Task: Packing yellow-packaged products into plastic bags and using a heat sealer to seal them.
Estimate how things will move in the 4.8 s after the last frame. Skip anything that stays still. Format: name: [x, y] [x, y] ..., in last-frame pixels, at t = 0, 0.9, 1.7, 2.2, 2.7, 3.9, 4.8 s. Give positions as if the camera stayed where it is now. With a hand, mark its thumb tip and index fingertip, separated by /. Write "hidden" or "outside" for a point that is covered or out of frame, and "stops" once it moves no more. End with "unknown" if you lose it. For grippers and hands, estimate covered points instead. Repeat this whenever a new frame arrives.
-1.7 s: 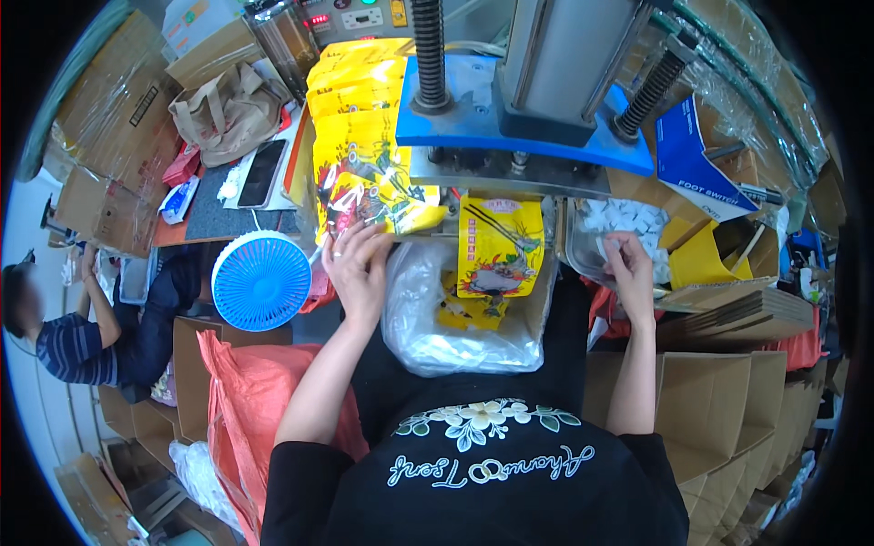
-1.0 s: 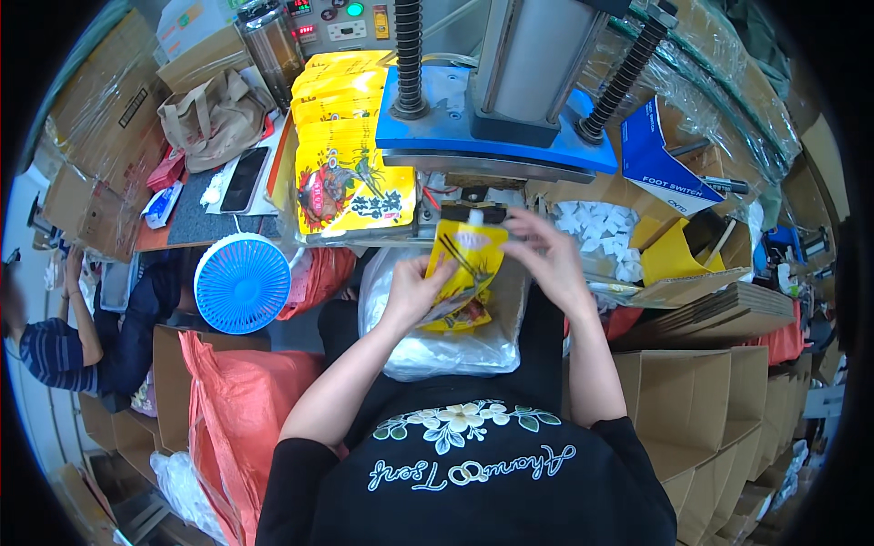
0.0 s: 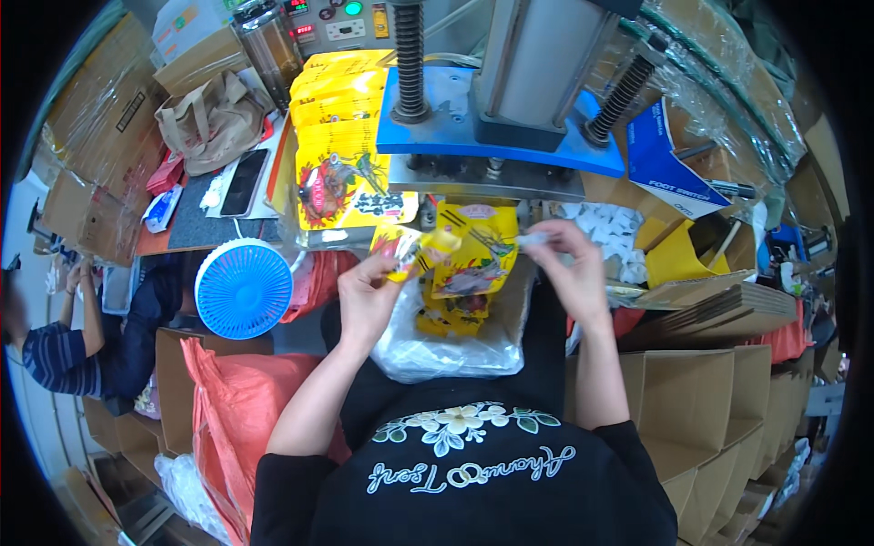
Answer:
yellow printed pouch: [414, 250] [475, 259] hidden hidden hidden hidden hidden
yellow printed pouch: [355, 190] [355, 190] [436, 252] [473, 290] [471, 278] hidden hidden
yellow printed pouch: hidden hidden [358, 192] [358, 192] [358, 192] [424, 267] [475, 247]
white plastic spout: hidden hidden [595, 266] [539, 263] [488, 226] hidden hidden
left hand: [403, 271]/[402, 263] [461, 233]/[460, 237] [413, 269]/[411, 260] [466, 302]/[464, 300] [465, 279]/[463, 285] [431, 291]/[429, 286] [413, 224]/[392, 198]
right hand: [532, 248]/[535, 234] [579, 246]/[583, 236] [587, 266]/[586, 258] [543, 268]/[539, 241] [508, 249]/[509, 220] [504, 272]/[499, 255] [565, 221]/[570, 213]

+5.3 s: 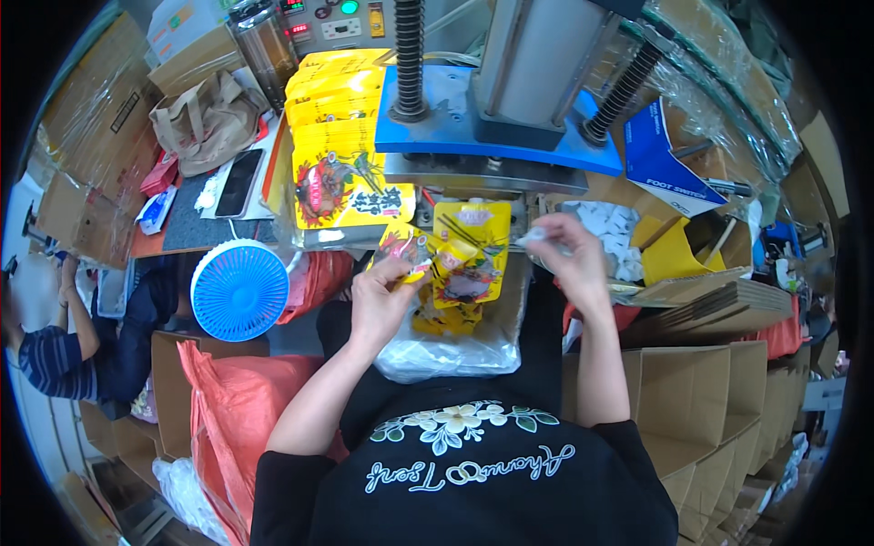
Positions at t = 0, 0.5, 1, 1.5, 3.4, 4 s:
yellow printed pouch: [423, 254] [474, 269] [474, 247] [474, 247] hidden hidden
yellow printed pouch: [352, 188] [352, 188] [352, 188] [410, 245] hidden hidden
yellow printed pouch: hidden hidden hidden [354, 192] [466, 288] [472, 245]
white plastic spout: [530, 239] [480, 205] hidden hidden hidden hidden
left hand: [421, 277]/[417, 271] [465, 252]/[465, 264] [429, 222]/[414, 202] [403, 266]/[401, 262] [452, 293]/[450, 296] [437, 223]/[422, 206]
right hand: [534, 248]/[537, 229] [552, 235]/[564, 212] [581, 241]/[584, 229] [560, 246]/[562, 231] [496, 271]/[492, 246] [567, 265]/[567, 250]

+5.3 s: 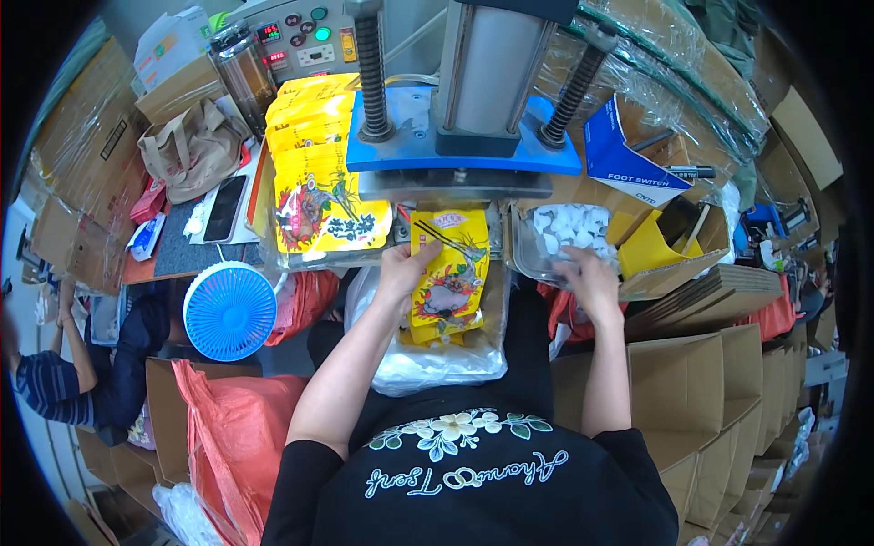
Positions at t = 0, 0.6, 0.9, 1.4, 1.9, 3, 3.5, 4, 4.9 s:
yellow printed pouch: [332, 214] [357, 246] [443, 303] [455, 267] [451, 263] hidden hidden hidden hidden
yellow printed pouch: hidden [333, 207] [333, 207] [333, 207] [338, 230] [451, 267] [452, 260] hidden hidden
yellow printed pouch: hidden hidden hidden hidden hidden [334, 211] [343, 241] [446, 309] [454, 262]
yellow printed pouch: hidden hidden hidden hidden hidden hidden hidden [337, 210] [343, 239]
white plastic spout: hidden [549, 243] [463, 283] [452, 206] hidden hidden hidden hidden hidden
white plastic spout: hidden hidden hidden hidden hidden [532, 245] [538, 236] [464, 279] hidden
left hand: [437, 243]/[441, 248] [350, 270]/[351, 265] [422, 309]/[421, 308] [438, 241]/[443, 252] [360, 265]/[349, 238] [435, 240]/[443, 250] [350, 268]/[348, 260] [430, 305]/[429, 306] [354, 273]/[347, 251]
right hand: [564, 262]/[569, 246] [545, 249]/[544, 237] [466, 287]/[461, 274] [543, 237]/[547, 217] [541, 231]/[546, 220] [532, 246]/[532, 231] [535, 243]/[536, 229] [467, 286]/[463, 267] [567, 245]/[570, 231]

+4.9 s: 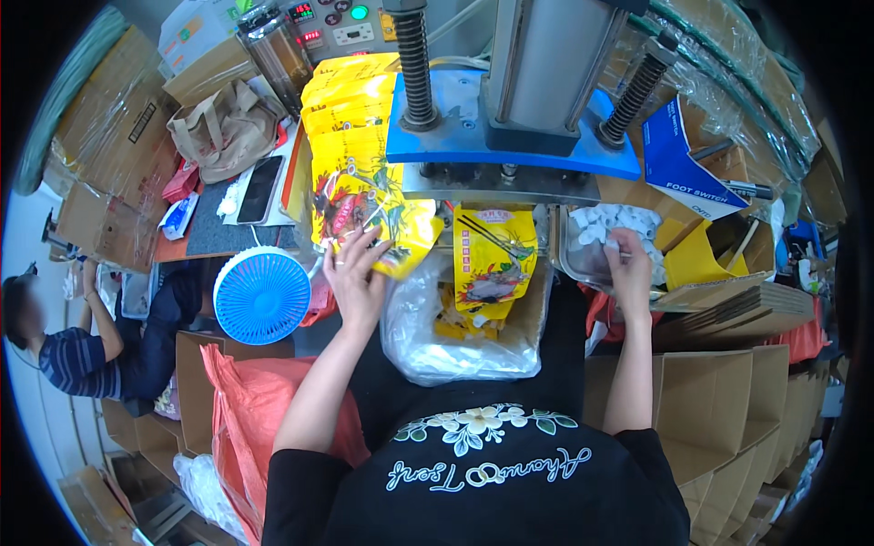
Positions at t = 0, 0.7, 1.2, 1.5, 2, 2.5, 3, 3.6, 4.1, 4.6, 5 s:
yellow printed pouch: [378, 225] [487, 294] [486, 263] [491, 247] hidden hidden hidden hidden hidden hidden hidden
yellow printed pouch: hidden [369, 200] [369, 200] [374, 220] [483, 304] [489, 260] [492, 250] hidden hidden hidden hidden
yellow printed pouch: hidden hidden hidden hidden [370, 195] [370, 195] [381, 216] [480, 295] [483, 263] [492, 257] hidden
yellow printed pouch: hidden hidden hidden hidden hidden hidden hidden [369, 197] [369, 197] [383, 226] [467, 302]
white plastic spout: [610, 242] [506, 256] hidden hidden hidden hidden hidden hidden hidden hidden hidden
white plastic spout: hidden hidden [569, 252] [577, 247] [494, 280] hidden hidden hidden hidden hidden hidden
white plastic spout: hidden hidden hidden hidden hidden hidden [585, 232] [498, 266] hidden hidden hidden
left hand: [388, 260]/[382, 238] [476, 292]/[475, 295] [474, 234]/[474, 241] [396, 255]/[382, 224] [459, 306]/[459, 301] [481, 236]/[485, 242] [391, 257]/[388, 236] [462, 295]/[461, 298] [467, 228]/[472, 238] [375, 252]/[375, 244] [449, 309]/[449, 297]
right hand: [610, 247]/[614, 232] [510, 271]/[509, 249] [571, 260]/[575, 245] [575, 257]/[582, 240] [496, 288]/[502, 269] [578, 232]/[581, 216] [580, 240]/[581, 224] [505, 280]/[504, 260] [586, 261]/[592, 247] [606, 246]/[619, 230] [512, 296]/[515, 279]

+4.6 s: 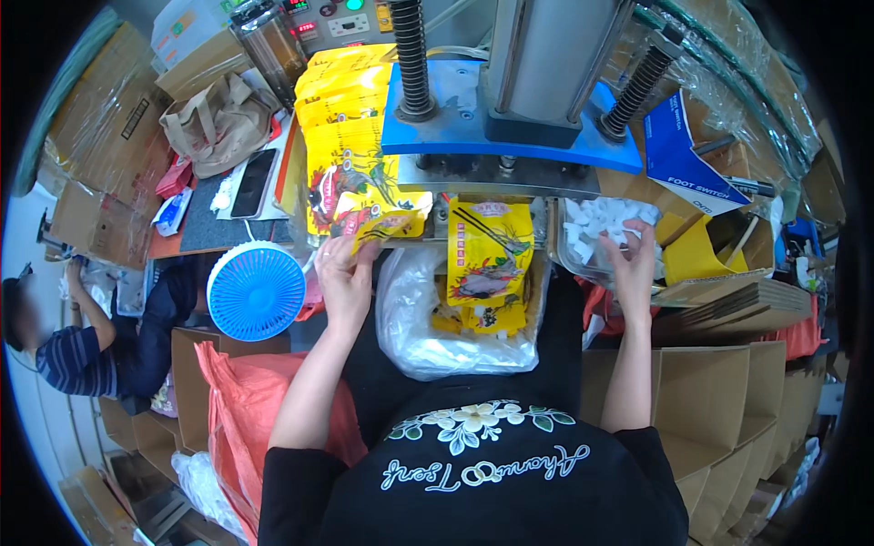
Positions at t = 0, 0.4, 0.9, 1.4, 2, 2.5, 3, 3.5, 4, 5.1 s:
yellow printed pouch: [378, 221] [464, 297] [496, 290] [494, 289] [481, 247] [481, 247] hidden hidden hidden hidden
yellow printed pouch: hidden [363, 199] [363, 199] [363, 199] [363, 199] [422, 255] [476, 274] [482, 237] [482, 237] hidden
yellow printed pouch: hidden hidden hidden hidden hidden [363, 189] [363, 189] [363, 189] [425, 262] [492, 251]
white plastic spout: hidden [503, 288] [526, 262] [518, 260] hidden hidden hidden hidden hidden hidden
white plastic spout: hidden hidden hidden hidden [574, 258] [543, 245] [484, 212] hidden hidden hidden
white plastic spout: hidden hidden hidden hidden hidden hidden hidden [571, 237] [518, 252] hidden
left hand: [371, 247]/[371, 239] [446, 304]/[446, 292] [482, 297]/[478, 293] [481, 292]/[483, 292] [451, 232]/[438, 219] [413, 278]/[412, 272] [467, 261]/[469, 268] [428, 224]/[407, 197] [428, 280]/[427, 275] [472, 234]/[480, 243]
right hand: [605, 239]/[617, 223] [509, 290]/[513, 273] [520, 272]/[522, 265] [514, 268]/[510, 246] [575, 267]/[571, 249] [550, 253]/[546, 238] [537, 231]/[544, 211] [566, 238]/[573, 228] [523, 263]/[525, 246] [571, 213]/[573, 199]

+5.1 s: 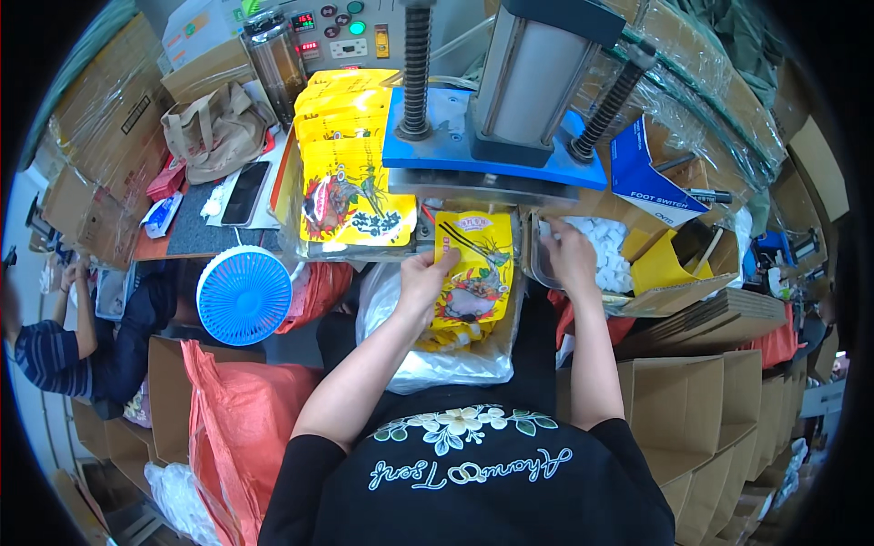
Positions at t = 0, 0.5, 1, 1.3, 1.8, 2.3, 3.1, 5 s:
clear plastic bag: [434, 355] [434, 355] [434, 355] [434, 355] [434, 355] [434, 353] [474, 347] [445, 399]
yellow printed pouch: [358, 209] [366, 232] [457, 313] [466, 274] [470, 260] [470, 260] hidden hidden
white plastic spout: hidden [552, 240] [474, 293] [470, 218] [468, 217] [466, 216] hidden hidden
left hand: [454, 249]/[462, 258] [372, 269]/[367, 250] [433, 314]/[432, 308] [452, 259]/[455, 270] [421, 274]/[423, 275] [390, 308]/[358, 292] [442, 345]/[453, 347] [365, 342]/[408, 334]
right hand: [547, 232]/[549, 219] [550, 241]/[551, 229] [478, 298]/[474, 282] [521, 267]/[524, 239] [522, 307]/[530, 293] [506, 289]/[519, 283] [582, 409]/[568, 401] [517, 385]/[522, 311]

